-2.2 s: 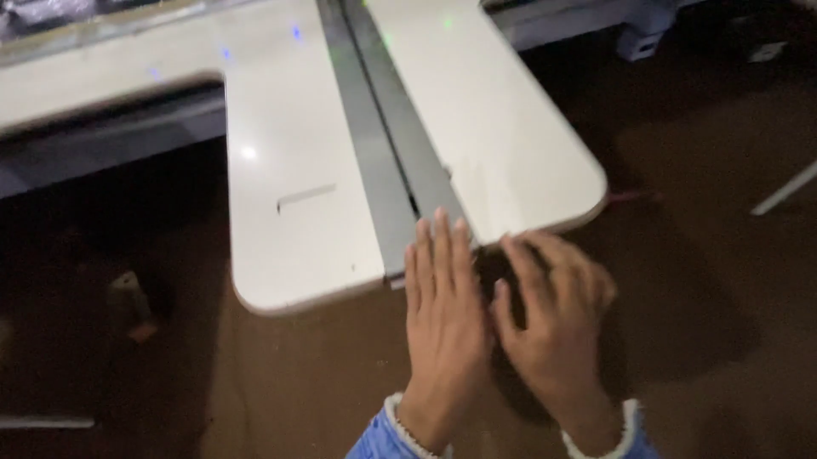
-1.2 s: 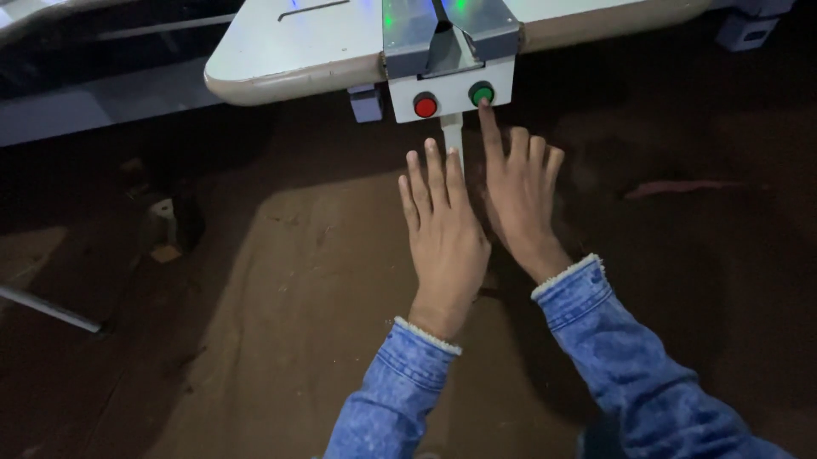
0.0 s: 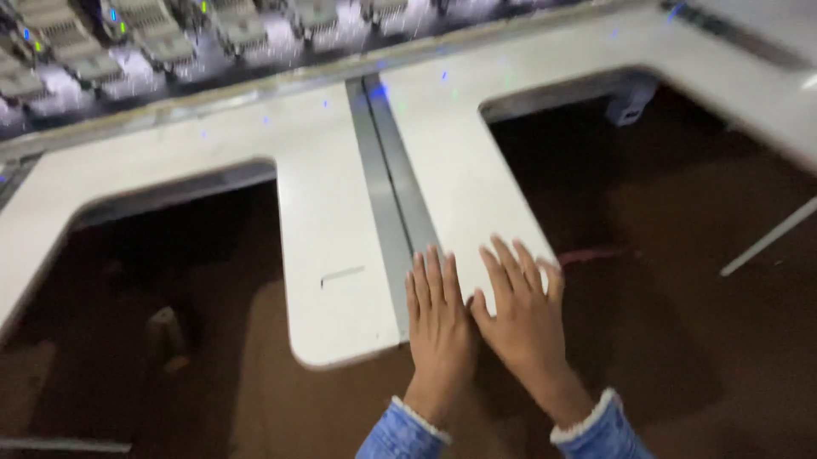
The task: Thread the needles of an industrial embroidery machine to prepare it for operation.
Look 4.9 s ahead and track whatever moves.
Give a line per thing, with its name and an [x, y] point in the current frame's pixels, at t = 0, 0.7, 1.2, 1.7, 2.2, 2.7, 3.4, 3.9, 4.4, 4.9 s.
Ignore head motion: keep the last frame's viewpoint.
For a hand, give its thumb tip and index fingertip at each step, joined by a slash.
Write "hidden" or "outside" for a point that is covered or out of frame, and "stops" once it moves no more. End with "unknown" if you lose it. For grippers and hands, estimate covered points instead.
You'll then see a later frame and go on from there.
thin long needle-like stick: hidden hidden hidden hidden [763, 11] [763, 11] [763, 11] [763, 11] [763, 11] [715, 52]
left hand: [471, 295]/[449, 255] [637, 355]/[616, 297] [757, 405]/[742, 348] outside outside outside outside [814, 52]/[801, 30] [761, 34]/[753, 18] [716, 65]/[714, 51]
right hand: [481, 289]/[482, 252] [652, 376]/[675, 326] [778, 423]/[816, 380] outside outside outside outside outside/[815, 33] [765, 37]/[759, 25] [720, 73]/[720, 62]

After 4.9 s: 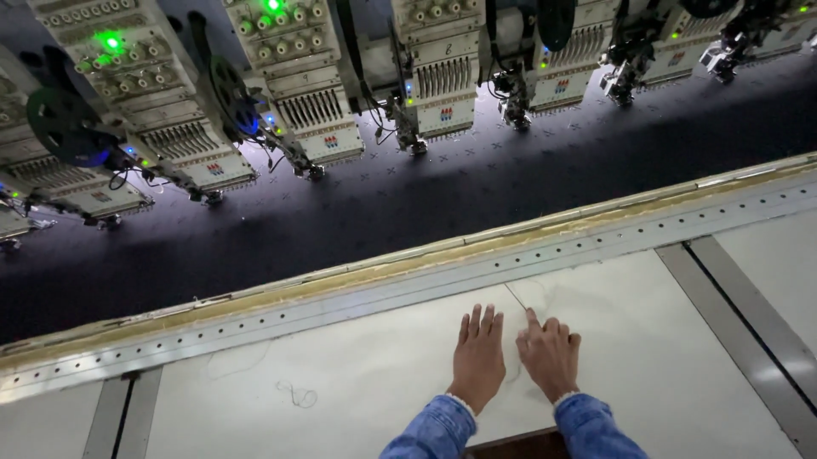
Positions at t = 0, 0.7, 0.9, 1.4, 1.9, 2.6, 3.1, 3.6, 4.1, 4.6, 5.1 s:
thin long needle-like stick: [518, 300] [515, 385] hidden hidden hidden hidden hidden hidden hidden hidden hidden
left hand: [495, 344]/[500, 313] [497, 425]/[497, 388] [489, 457]/[482, 412] outside/[353, 403] [303, 455]/[303, 422] [448, 434]/[453, 397] [465, 425]/[472, 387] [436, 422]/[437, 384] [349, 368]/[340, 337] [232, 243]/[220, 230] [239, 165]/[234, 163]
right hand: [524, 334]/[531, 311] [518, 426]/[531, 396] [505, 457]/[515, 448] [403, 424]/[403, 407] [353, 390]/[345, 370] [526, 377]/[533, 358] [520, 386]/[528, 365] [514, 398]/[519, 372] [383, 391]/[400, 399] [258, 248]/[258, 236] [249, 156]/[245, 146]

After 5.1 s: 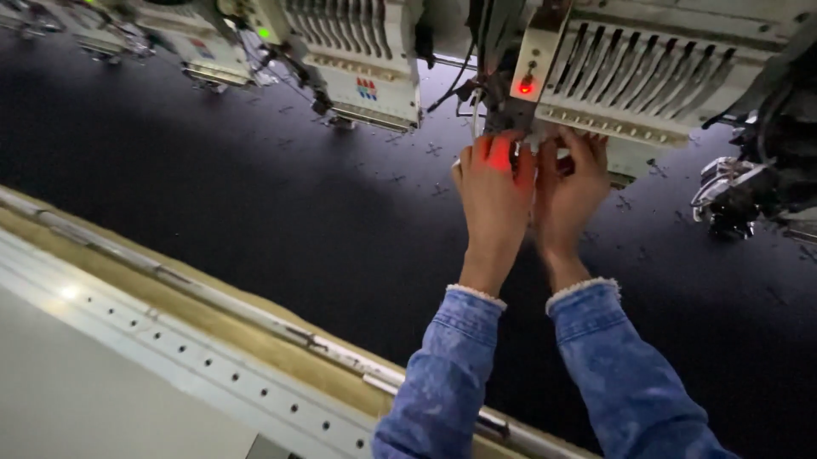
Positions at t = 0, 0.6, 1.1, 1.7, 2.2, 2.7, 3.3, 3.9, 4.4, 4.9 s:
fine embroidery thread: hidden [527, 168] [525, 203] [531, 165] [535, 162] [535, 161] [533, 166] [505, 184] [518, 184] [528, 174]
left hand: [530, 148]/[521, 135] [526, 161]/[533, 154] [528, 213]/[523, 206] [519, 162]/[527, 184] [525, 167]/[533, 176] [528, 167]/[536, 175] [531, 166]/[535, 171] [510, 187]/[508, 191] [513, 183]/[514, 179] [513, 184]/[516, 168]
right hand: [549, 136]/[556, 121] [515, 250]/[513, 240] [512, 233]/[509, 212] [543, 164]/[545, 161] [550, 150]/[549, 148] [549, 150]/[548, 152] [535, 157]/[537, 155] [510, 215]/[503, 192] [518, 189]/[518, 188] [532, 176]/[533, 178]

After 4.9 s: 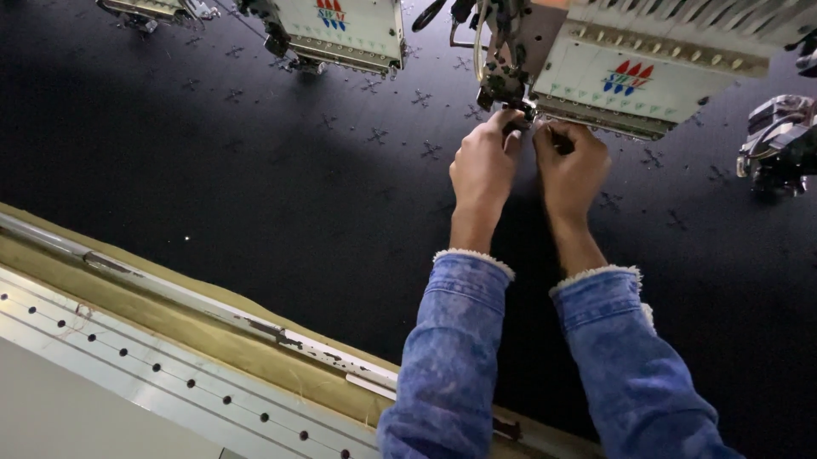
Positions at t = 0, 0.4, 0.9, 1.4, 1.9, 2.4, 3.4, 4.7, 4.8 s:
fine embroidery thread: [535, 121] [536, 121] [535, 120] [535, 120] [536, 119] [537, 118] [537, 117] [534, 151] [535, 157]
left hand: [516, 135]/[520, 114] [518, 138]/[524, 111] [516, 138]/[522, 110] [520, 138]/[524, 109] [520, 138]/[526, 109] [526, 136]/[530, 103] [516, 140]/[531, 99] [539, 150]/[540, 140] [530, 161]/[537, 157]
right hand: [540, 123]/[542, 126] [539, 125]/[541, 121] [539, 125]/[540, 117] [538, 124]/[540, 117] [538, 123]/[541, 113] [542, 124]/[543, 115] [538, 122]/[543, 114] [528, 306]/[538, 294] [528, 238]/[516, 138]

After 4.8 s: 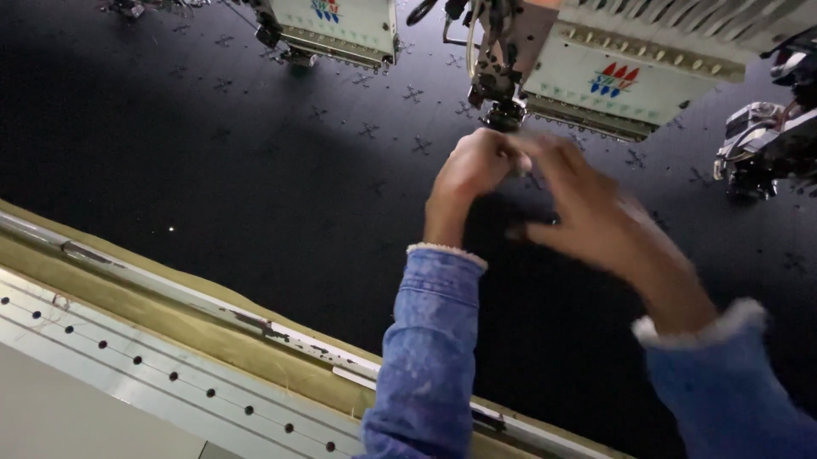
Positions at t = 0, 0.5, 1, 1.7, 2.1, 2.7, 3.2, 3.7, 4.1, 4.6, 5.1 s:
fine embroidery thread: [525, 158] [516, 141] [513, 132] [530, 124] stops
left hand: [520, 161]/[526, 158] [515, 134]/[510, 129] [508, 126]/[507, 124] [509, 127]/[517, 111] [504, 134]/[521, 102] [506, 137]/[524, 102] [509, 141]/[523, 109] [514, 131]/[524, 107] [508, 137]/[523, 113] [521, 121]/[526, 104] [518, 119]/[523, 106]
right hand: [517, 237]/[506, 138] [518, 158]/[513, 148] [521, 147]/[512, 137] [533, 125]/[535, 125] [533, 127]/[526, 134] [532, 123]/[524, 139] [531, 123]/[526, 127] [532, 123]/[526, 134] [533, 122]/[530, 124] [536, 118]/[531, 139] [534, 124]/[530, 128]

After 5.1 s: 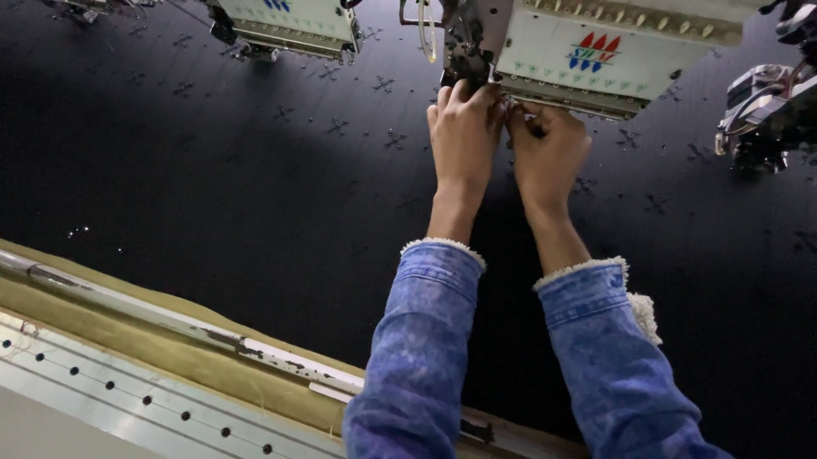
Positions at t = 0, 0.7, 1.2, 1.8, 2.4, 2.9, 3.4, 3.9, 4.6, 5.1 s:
fine embroidery thread: [508, 102] [505, 100] [508, 101] [510, 102] [510, 103] [511, 104] [511, 104] [510, 105] [503, 107] [490, 145]
left hand: [496, 103]/[501, 87] [494, 107]/[497, 90] [490, 110]/[498, 91] [490, 109]/[501, 89] [496, 108]/[497, 82] [497, 102]/[497, 86] [498, 107]/[493, 98] [497, 106]/[494, 92] [487, 105]/[495, 96] [486, 146]/[500, 150]
right hand: [511, 107]/[507, 112] [514, 106]/[510, 106] [516, 104]/[511, 114] [515, 103]/[514, 118] [514, 104]/[512, 108] [515, 105]/[511, 109] [512, 106]/[512, 114] [515, 105]/[512, 112] [513, 110]/[511, 125] [479, 229]/[490, 149]

